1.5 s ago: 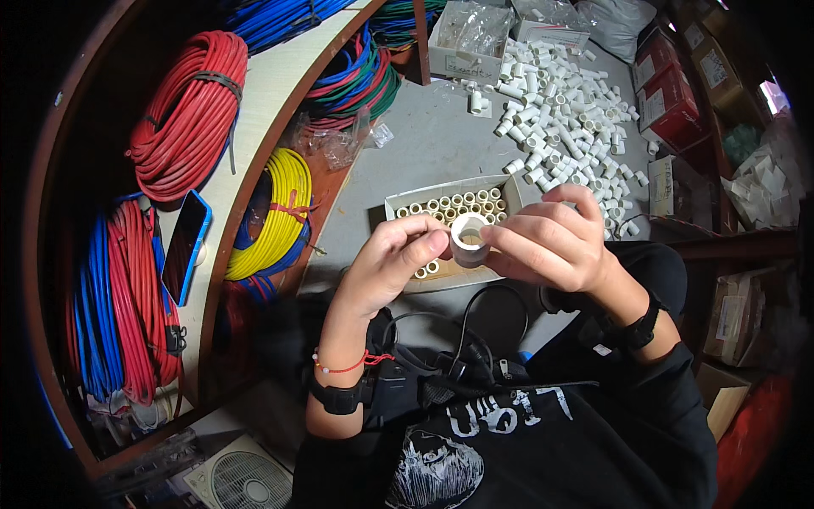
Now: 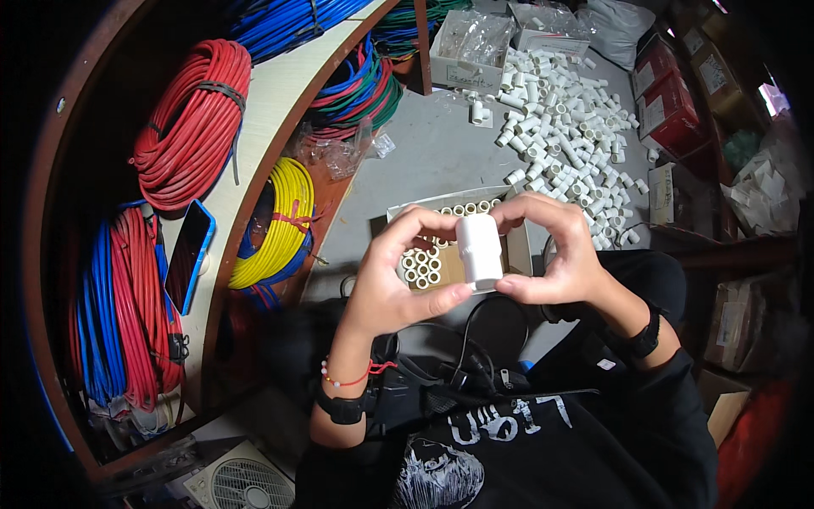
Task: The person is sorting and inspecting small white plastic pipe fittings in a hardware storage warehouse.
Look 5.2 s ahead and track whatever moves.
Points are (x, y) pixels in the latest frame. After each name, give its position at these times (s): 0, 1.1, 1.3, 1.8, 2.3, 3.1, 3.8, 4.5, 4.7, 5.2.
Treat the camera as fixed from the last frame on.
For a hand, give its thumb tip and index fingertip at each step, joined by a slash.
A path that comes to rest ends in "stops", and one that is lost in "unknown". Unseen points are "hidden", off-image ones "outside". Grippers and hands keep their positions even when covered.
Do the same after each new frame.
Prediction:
white plastic pipe coupling: (480, 252) (468, 230) (470, 229) (475, 230) (476, 229) (475, 229) (473, 229) (474, 231) (472, 228) (461, 219)
left hand: (468, 291)/(454, 230) (462, 265)/(456, 205) (467, 266)/(457, 210) (465, 264)/(455, 216) (468, 260)/(457, 220) (470, 258)/(458, 222) (468, 256)/(458, 226) (470, 256)/(455, 229) (466, 252)/(453, 228) (448, 226)/(448, 225)
right hand: (500, 281)/(502, 226) (486, 258)/(491, 204) (487, 256)/(489, 203) (487, 252)/(495, 211) (485, 247)/(496, 211) (485, 243)/(490, 214) (485, 237)/(485, 212) (481, 238)/(486, 216) (479, 233)/(484, 217) (478, 222)/(469, 220)

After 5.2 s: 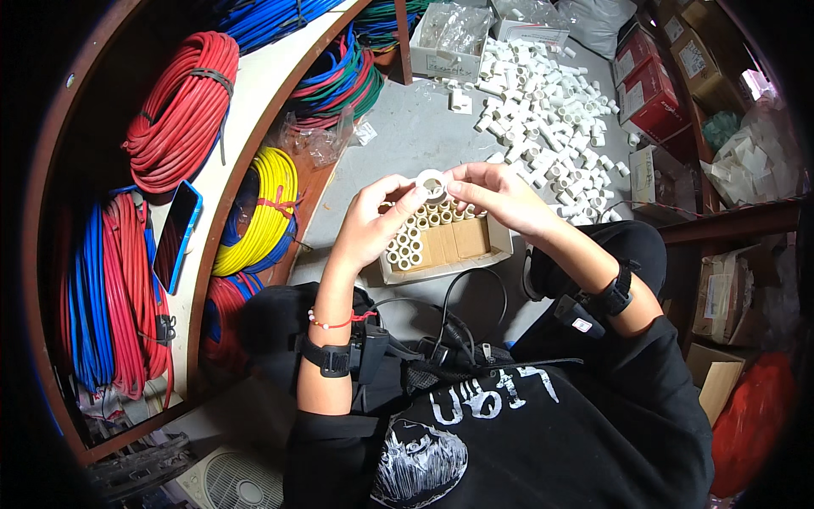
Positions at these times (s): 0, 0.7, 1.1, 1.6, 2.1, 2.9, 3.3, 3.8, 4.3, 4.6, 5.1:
right hand: (448, 187)/(441, 189) (454, 192)/(442, 194) (454, 196)/(441, 194) (450, 198)/(440, 186) (450, 189)/(440, 197) (451, 196)/(437, 197) (446, 187)/(439, 199) (453, 196)/(436, 198) (445, 203)/(440, 186) (448, 194)/(442, 191) (453, 195)/(436, 196)

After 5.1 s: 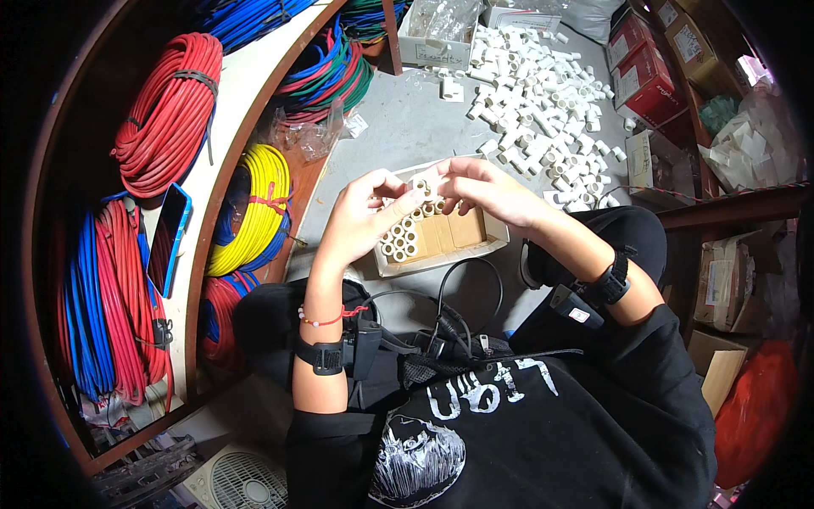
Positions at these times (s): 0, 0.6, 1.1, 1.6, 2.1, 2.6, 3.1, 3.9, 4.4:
left hand: (419, 197)/(409, 198) (412, 188)/(413, 194) (419, 199)/(405, 201) (419, 202)/(411, 183) (412, 189)/(413, 181) (417, 210)/(406, 148) (426, 223)/(424, 159) (419, 202)/(398, 162) (419, 201)/(403, 163)
right hand: (444, 185)/(427, 186) (437, 182)/(432, 186) (444, 188)/(428, 193) (433, 204)/(429, 178) (430, 186)/(430, 182) (445, 156)/(429, 186) (448, 155)/(436, 207) (441, 184)/(422, 167) (430, 203)/(421, 170)

